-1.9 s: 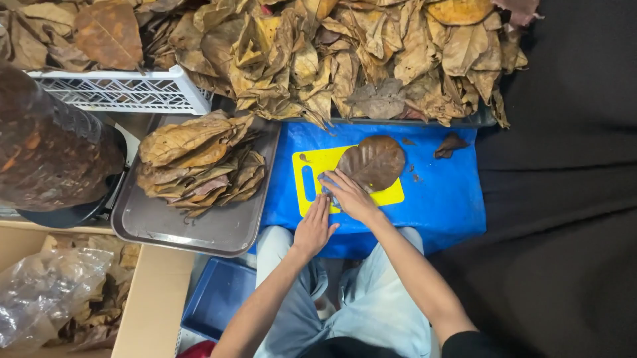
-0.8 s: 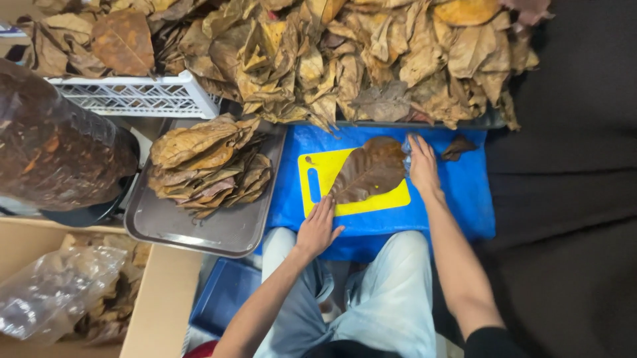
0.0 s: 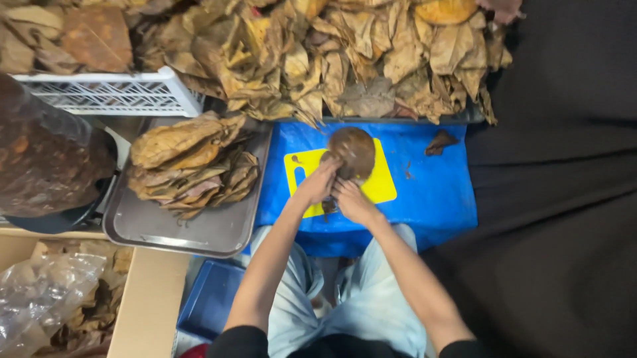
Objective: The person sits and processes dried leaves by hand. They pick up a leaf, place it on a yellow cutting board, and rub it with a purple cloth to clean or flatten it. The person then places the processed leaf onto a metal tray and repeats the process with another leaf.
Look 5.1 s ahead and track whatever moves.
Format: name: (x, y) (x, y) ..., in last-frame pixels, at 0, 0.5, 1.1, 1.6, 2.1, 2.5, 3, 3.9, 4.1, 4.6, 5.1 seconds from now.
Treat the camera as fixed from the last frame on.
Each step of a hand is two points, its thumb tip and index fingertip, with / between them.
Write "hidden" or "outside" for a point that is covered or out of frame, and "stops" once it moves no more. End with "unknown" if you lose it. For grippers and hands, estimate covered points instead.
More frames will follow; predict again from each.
large brown dried leaf: (346, 163) (340, 163) (342, 165) (332, 171) (331, 172) (335, 178) (340, 174) (343, 186) (332, 186) (337, 188) (341, 191)
small purple cloth: (338, 194) (339, 210) (339, 231) (331, 195) (345, 179) (376, 169) (340, 193) (394, 161) (358, 180) (369, 178) (382, 172)
left hand: (335, 173)/(343, 163) (339, 172)/(341, 174) (341, 195)/(345, 172) (336, 209)/(330, 186) (344, 211)/(331, 182) (340, 213)/(338, 186) (341, 214)/(335, 192) (313, 211)/(330, 194) (336, 206)/(342, 185) (340, 210)/(337, 188) (325, 207)/(339, 187)
right hand: (336, 201)/(328, 192) (338, 205)/(327, 198) (346, 231)/(323, 219) (334, 202)/(323, 182) (349, 190)/(338, 172) (369, 170)/(363, 149) (341, 193)/(330, 179) (401, 158)/(399, 140) (359, 167)/(359, 154) (371, 181)/(362, 165) (386, 167)/(384, 146)

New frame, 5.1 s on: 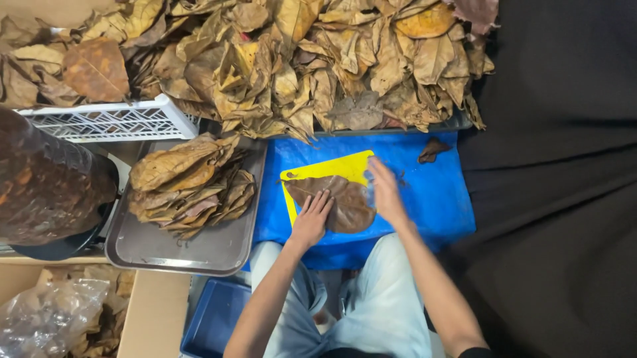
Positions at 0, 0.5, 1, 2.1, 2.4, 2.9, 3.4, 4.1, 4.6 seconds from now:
large brown dried leaf: (335, 203) (329, 201) (336, 203) (333, 203) (333, 210) (327, 212) (329, 216) (318, 224) (320, 227)
small purple cloth: (372, 182) (339, 202) (374, 183) (348, 185) (370, 178) (326, 196) (360, 184) (330, 204) (334, 184)
left hand: (321, 219)/(333, 198) (336, 218)/(329, 196) (331, 221)/(336, 199) (334, 221)/(321, 197) (324, 225)/(328, 198) (341, 229)/(325, 203) (332, 237)/(332, 203) (333, 223)/(330, 204) (336, 222)/(330, 200)
right hand: (376, 177)/(373, 157) (341, 207)/(329, 193) (378, 172)/(377, 158) (353, 187)/(342, 173) (378, 171)/(371, 156) (327, 194)/(317, 181) (366, 181)/(359, 165) (334, 206)/(328, 189) (339, 184)/(335, 169)

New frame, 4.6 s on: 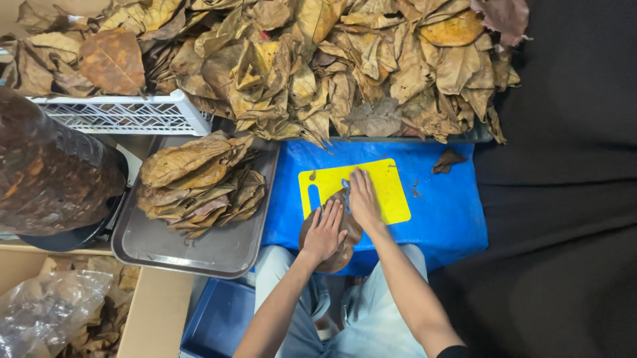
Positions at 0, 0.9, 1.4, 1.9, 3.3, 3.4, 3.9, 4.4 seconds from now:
large brown dried leaf: (330, 234) (330, 234) (334, 213) (330, 206) (337, 203) stops
small purple cloth: (350, 193) (396, 189) (396, 189) (396, 189) (390, 199) (391, 199) (389, 199) (348, 217)
left hand: (348, 230)/(343, 207) (344, 230)/(346, 207) (327, 210)/(322, 179) (324, 225)/(335, 210) (346, 225)/(335, 202) (346, 225)/(341, 202) (337, 222)/(344, 208) (348, 232)/(339, 203)
right hand: (353, 191)/(349, 175) (357, 202)/(349, 179) (365, 193)/(357, 186) (374, 218)/(357, 209) (388, 203)/(383, 185) (389, 203)/(383, 186) (388, 201)/(381, 184) (353, 218)/(338, 203)

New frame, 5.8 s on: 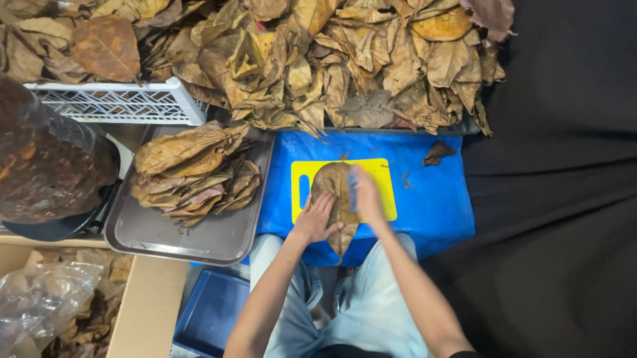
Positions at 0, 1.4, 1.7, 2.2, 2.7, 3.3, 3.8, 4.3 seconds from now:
large brown dried leaf: (336, 203) (332, 202) (335, 199) (336, 199) (333, 200) (329, 199) (320, 201) (330, 201)
small purple cloth: (356, 190) (364, 192) (372, 183) (340, 197) (355, 182) (369, 188) (348, 194) (362, 180)
left hand: (345, 226)/(335, 198) (325, 230)/(337, 202) (336, 219)/(340, 198) (336, 218)/(334, 198) (335, 219)/(334, 197) (327, 217)/(339, 204) (336, 221)/(339, 201) (334, 222)/(338, 204)
right hand: (362, 178)/(357, 166) (362, 186)/(363, 169) (378, 178)/(372, 166) (339, 198)/(338, 181) (354, 178)/(352, 163) (371, 187)/(367, 171) (345, 197)/(339, 182) (364, 175)/(357, 164)

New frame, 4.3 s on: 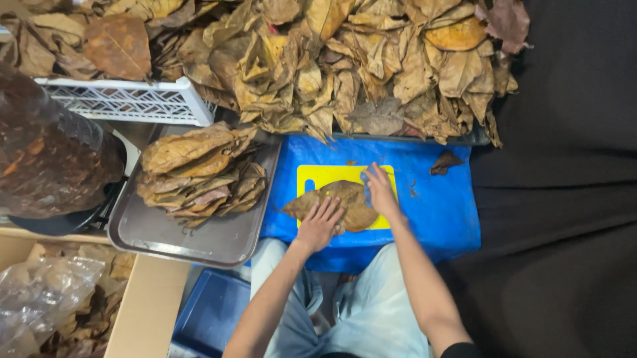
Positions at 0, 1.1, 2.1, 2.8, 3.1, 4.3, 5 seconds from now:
large brown dried leaf: (335, 206) (336, 205) (339, 205) (347, 209) (343, 216) (343, 218) (344, 212)
small purple cloth: (369, 185) (363, 192) (351, 209) (369, 190) (368, 190) (350, 179) (344, 207)
left hand: (339, 227)/(343, 209) (341, 219)/(339, 197) (346, 227)/(334, 194) (345, 230)/(336, 194) (338, 225)/(347, 199) (344, 232)/(339, 196) (342, 224)/(340, 207)
right hand: (370, 181)/(364, 169) (361, 198)/(353, 183) (348, 212)/(341, 196) (371, 186)/(364, 172) (360, 196)/(360, 180) (354, 173)/(346, 159) (345, 211)/(335, 194)

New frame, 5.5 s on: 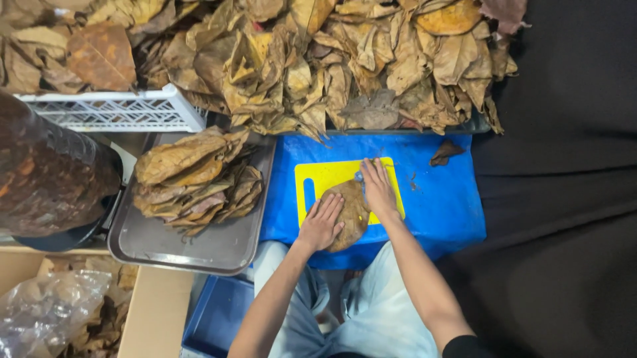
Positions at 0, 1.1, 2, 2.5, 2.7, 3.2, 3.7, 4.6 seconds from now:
large brown dried leaf: (341, 214) (329, 212) (324, 183) (304, 188) (258, 184) (150, 169) (173, 170) (194, 159)
small purple cloth: (365, 182) (389, 197) stops
left hand: (344, 223)/(342, 200) (328, 220)/(334, 197) (321, 198)/(331, 179) (301, 200)/(311, 184) (260, 198)/(270, 183) (156, 178)/(158, 160) (188, 181)/(180, 169) (331, 97)/(317, 68)
right hand: (372, 181)/(360, 165) (356, 195)/(345, 176) (349, 184)/(350, 158) (352, 187)/(325, 173) (315, 185)/(283, 174) (207, 158)/(168, 149) (199, 188)/(186, 157) (334, 31)/(327, 15)

